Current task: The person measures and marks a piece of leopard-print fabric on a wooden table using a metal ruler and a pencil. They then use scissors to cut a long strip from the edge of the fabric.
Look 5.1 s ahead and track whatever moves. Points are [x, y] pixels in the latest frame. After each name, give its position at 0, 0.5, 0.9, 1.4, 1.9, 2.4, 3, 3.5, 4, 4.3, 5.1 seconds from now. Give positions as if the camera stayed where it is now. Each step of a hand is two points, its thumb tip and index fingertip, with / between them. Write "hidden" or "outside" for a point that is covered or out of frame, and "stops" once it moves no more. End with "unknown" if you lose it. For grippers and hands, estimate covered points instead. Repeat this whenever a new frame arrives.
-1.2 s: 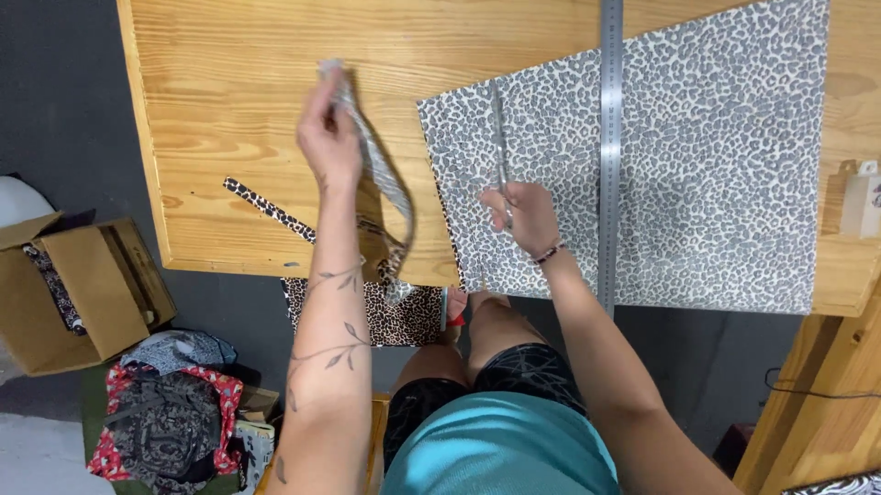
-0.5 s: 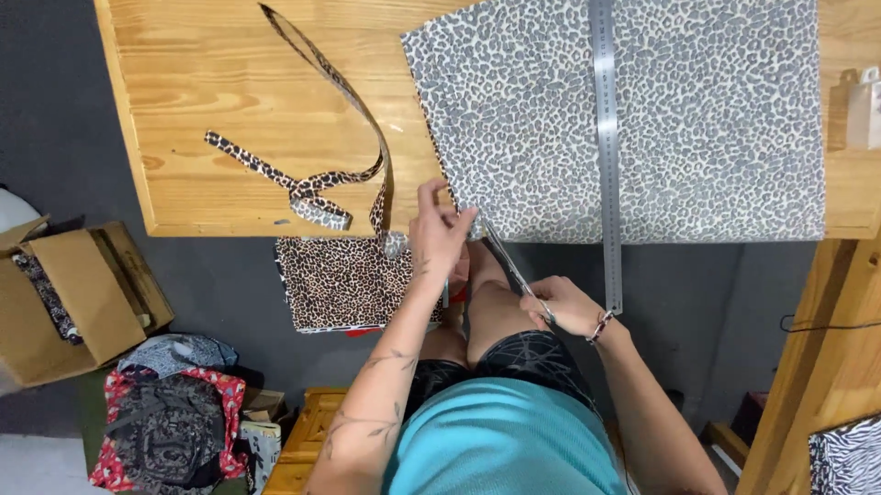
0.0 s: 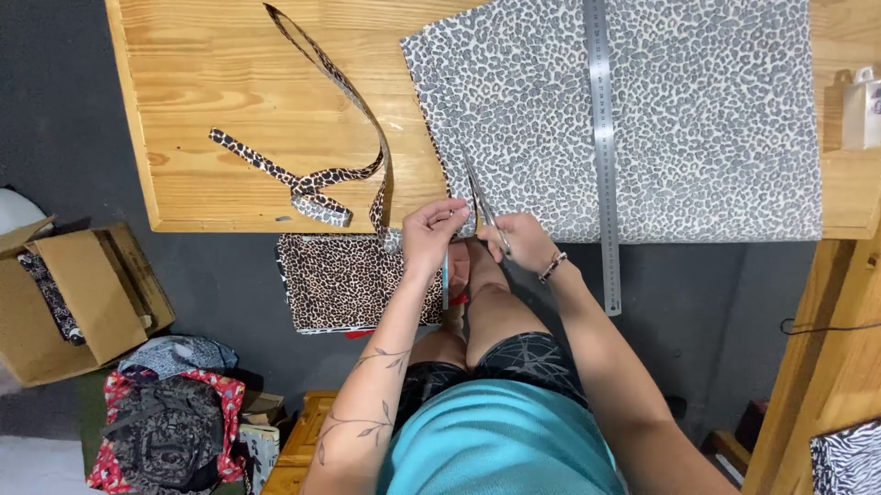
metal scissors: [486, 214] [480, 198] [482, 201] [480, 202] [479, 182] [479, 182] [470, 154] [468, 152] [463, 138] [463, 135] [459, 112]
left hand: [469, 211]/[459, 197] [460, 156]/[451, 139] [455, 155]/[442, 133] [454, 152]/[442, 129] [461, 159]/[443, 128] [459, 161]/[443, 130] [458, 163]/[443, 134] [452, 145]/[439, 122] [438, 70]/[420, 34] stops
right hand: [472, 225]/[493, 253] [467, 214]/[486, 240] [464, 218]/[487, 246] [457, 217]/[486, 247] [457, 197]/[481, 228] [456, 200]/[484, 226] [449, 171]/[473, 201] [445, 171]/[471, 200] [444, 155]/[468, 184] [443, 152]/[468, 183] [441, 130]/[463, 160]

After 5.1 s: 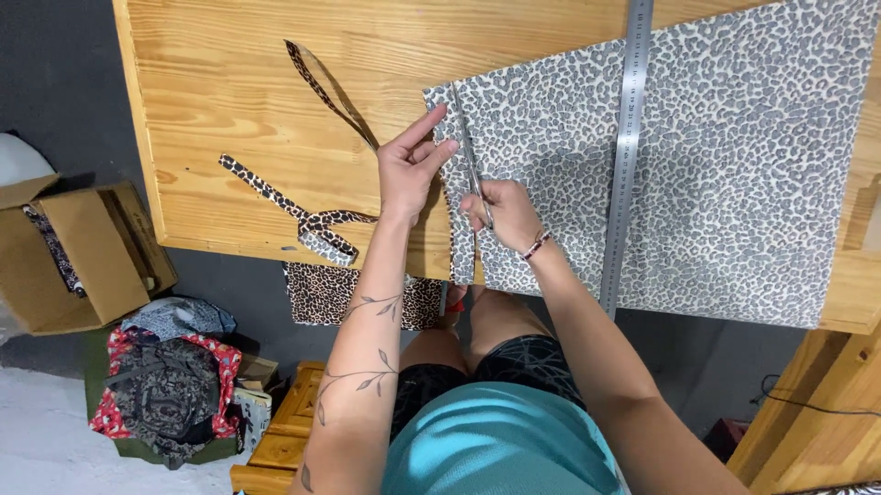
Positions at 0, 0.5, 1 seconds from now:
metal scissors: [475, 176] [473, 174] [560, 139]
pale leopard-print fabric strip: [456, 186] [455, 184] [420, 171]
left hand: [460, 141]/[439, 100] [457, 144]/[437, 106] [411, 116]/[394, 78]
right hand: [454, 194]/[473, 223] [447, 188]/[468, 217] [522, 156]/[561, 190]

